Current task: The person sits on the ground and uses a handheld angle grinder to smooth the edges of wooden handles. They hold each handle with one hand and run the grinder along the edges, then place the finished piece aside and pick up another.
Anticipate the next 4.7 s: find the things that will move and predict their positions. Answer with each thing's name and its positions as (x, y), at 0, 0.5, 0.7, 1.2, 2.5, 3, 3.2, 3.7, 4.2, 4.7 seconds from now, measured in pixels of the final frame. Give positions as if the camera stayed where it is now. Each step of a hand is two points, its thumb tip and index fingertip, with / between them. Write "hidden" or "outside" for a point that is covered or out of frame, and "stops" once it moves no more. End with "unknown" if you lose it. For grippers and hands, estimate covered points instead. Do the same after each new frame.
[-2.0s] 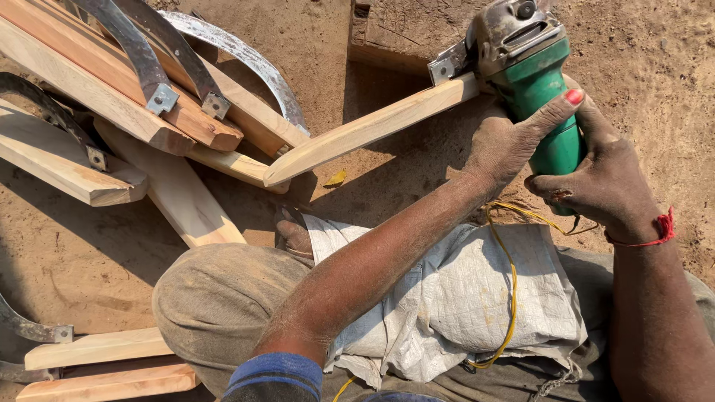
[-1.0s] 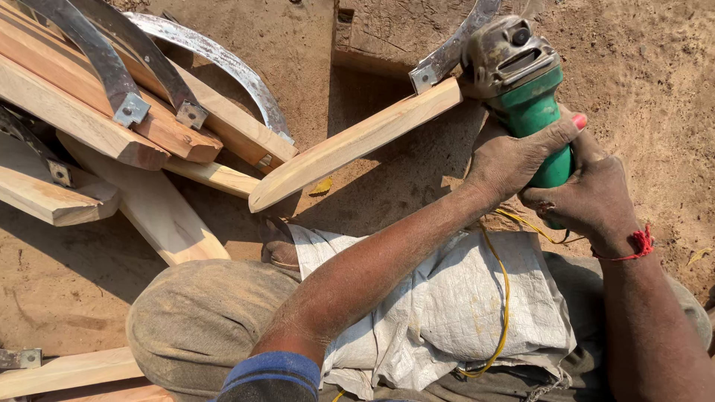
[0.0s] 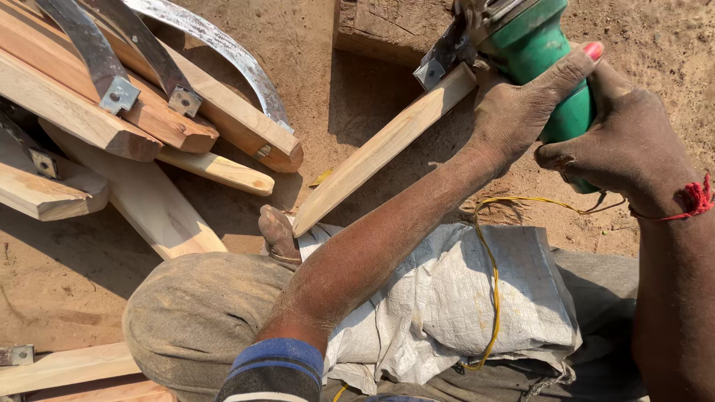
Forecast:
green angle grinder: (541, 61) (556, 49) (560, 49) (553, 59) (591, 47) (579, 49) (559, 35) (543, 40) (520, 55) (508, 59)
left hand: (587, 69)/(571, 64) (605, 42)/(589, 55) (611, 59)/(590, 85) (619, 106)/(619, 75) (583, 32)/(572, 33) (579, 10)/(564, 30) (573, 20)/(549, 43) (593, 31)/(586, 29) (573, 65)/(553, 74) (566, 55)/(551, 51)
right hand: (546, 155)/(568, 71) (547, 144)/(577, 59) (551, 145)/(583, 75) (561, 153)/(580, 57) (575, 116)/(580, 36) (558, 124)/(582, 41) (550, 105)/(576, 27) (566, 130)/(580, 43) (558, 143)/(559, 48) (558, 139)/(548, 46)

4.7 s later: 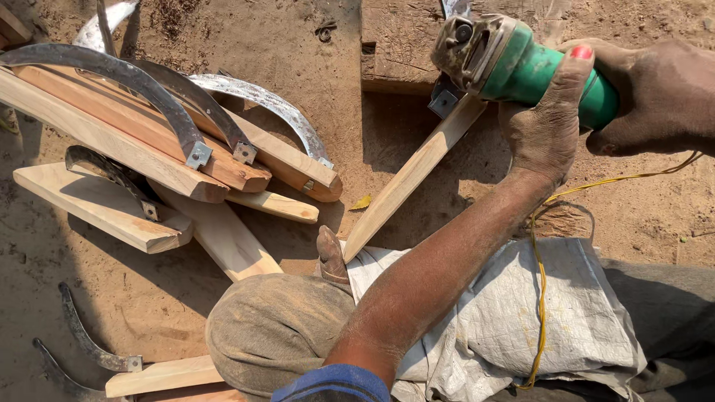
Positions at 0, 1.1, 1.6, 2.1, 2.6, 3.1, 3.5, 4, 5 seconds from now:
green angle grinder: (527, 74) (576, 191) (508, 226) (563, 138) (597, 119) (691, 91) outside outside (648, 94)
pale wooden handle with curved blade: (414, 172) (414, 172) (414, 172) (414, 172) (414, 172) (414, 172) (382, 170) (322, 133) (195, 122)
left hand: (579, 64)/(569, 60) (667, 223)/(623, 159) (592, 252)/(558, 183) (669, 189)/(591, 142) (690, 189)/(604, 118) (388, 180)/(397, 175) (371, 164)/(350, 152) (328, 93)/(273, 60) (186, 102)/(200, 80)
right hand: (598, 143)/(572, 53) outside (570, 312)/(631, 226) (536, 206)/(563, 154) (552, 194)/(573, 152) (623, 152)/(620, 136) outside/(697, 123) (712, 154)/(711, 116) (601, 166)/(618, 132)

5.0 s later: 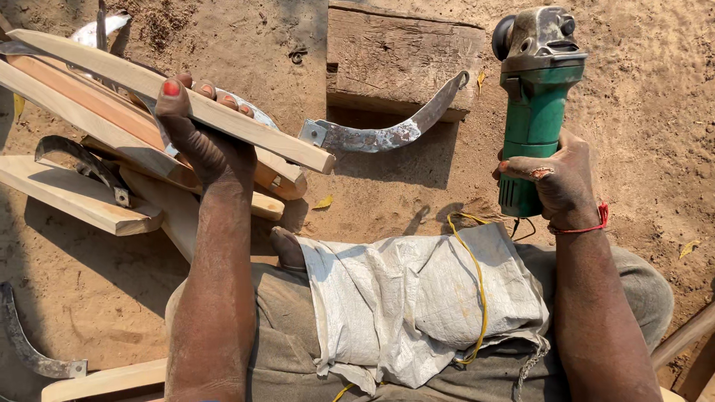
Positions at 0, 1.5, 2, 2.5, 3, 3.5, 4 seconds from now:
green angle grinder: (534, 112) (481, 137) (492, 142) (482, 122) (472, 121) (449, 140) (477, 107)
pale wooden handle with curved blade: (184, 103) (264, 109) (259, 105) (253, 101) (247, 97) (235, 94) (229, 90)
left hand: (176, 90)/(187, 79) (207, 78)/(193, 78) unknown
right hand: (508, 165)/(519, 141) (483, 183)/(487, 141) (485, 195)/(490, 159) (479, 175)/(485, 139) (468, 181)/(472, 145) (454, 193)/(455, 155) (479, 160)/(483, 128)

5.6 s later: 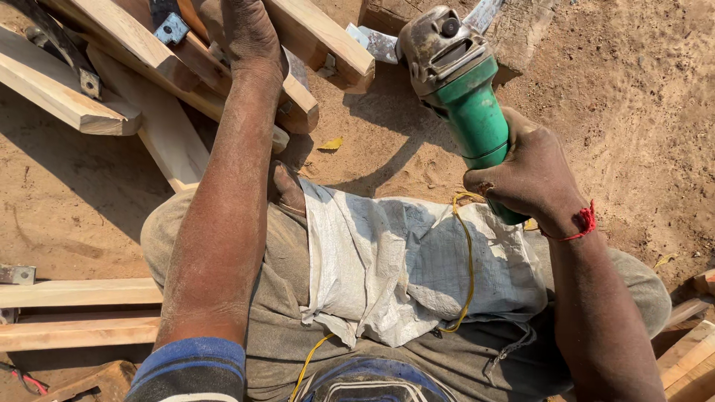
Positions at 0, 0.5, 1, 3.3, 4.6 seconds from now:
green angle grinder: (471, 112) (530, 55) (459, 115) (462, 113) (539, 31)
pale wooden handle with curved blade: hidden (280, 10) outside (340, 44) (288, 8)
right hand: (476, 181)/(482, 129) (514, 119)/(530, 84) (455, 174)/(463, 130) (451, 177)/(460, 142) (520, 98)/(537, 56)

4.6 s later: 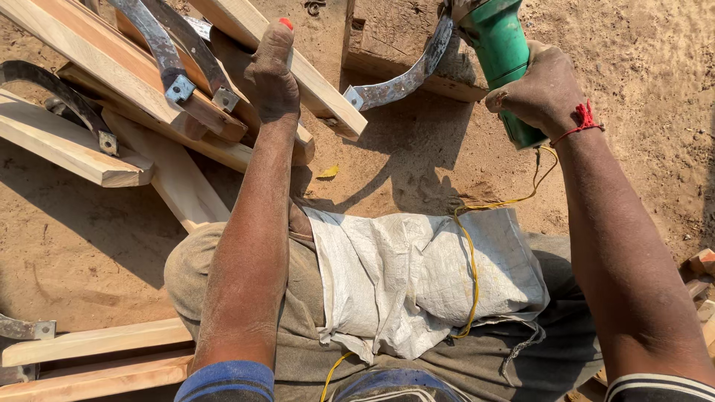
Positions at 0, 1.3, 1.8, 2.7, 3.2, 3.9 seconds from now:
green angle grinder: (503, 50) (458, 120) (501, 41) (564, 43) (492, 149) (500, 119)
pale wooden handle with curved blade: (279, 56) hidden (272, 41) (356, 115) (454, 227) (462, 229)
right hand: (495, 110)/(505, 72) (455, 175)/(463, 141) (493, 103)/(507, 71) (539, 103)/(549, 72) (505, 200)/(495, 153) (500, 170)/(506, 130)

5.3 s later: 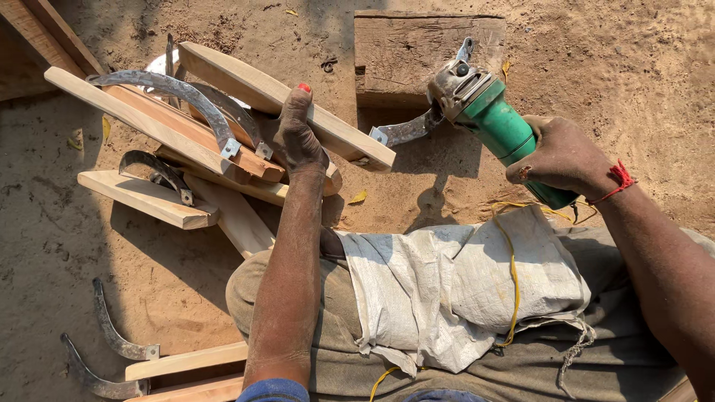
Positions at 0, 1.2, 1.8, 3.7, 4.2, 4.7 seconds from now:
green angle grinder: (499, 126) (714, 31) outside hidden (660, 86) (556, 89)
pale wooden handle with curved blade: (288, 107) (361, 86) (375, 84) (219, 71) stops
reddish wooden handle with curved blade: (192, 391) hidden hidden outside (362, 212) (413, 182)
left hand: (300, 93)/(288, 86) (392, 65)/(323, 49) (408, 72)/(346, 45) outside (385, 302)/(377, 217) (420, 250)/(408, 194)
right hand: (512, 177)/(510, 140) (668, 68)/(662, 50) outside/(714, 21) unknown

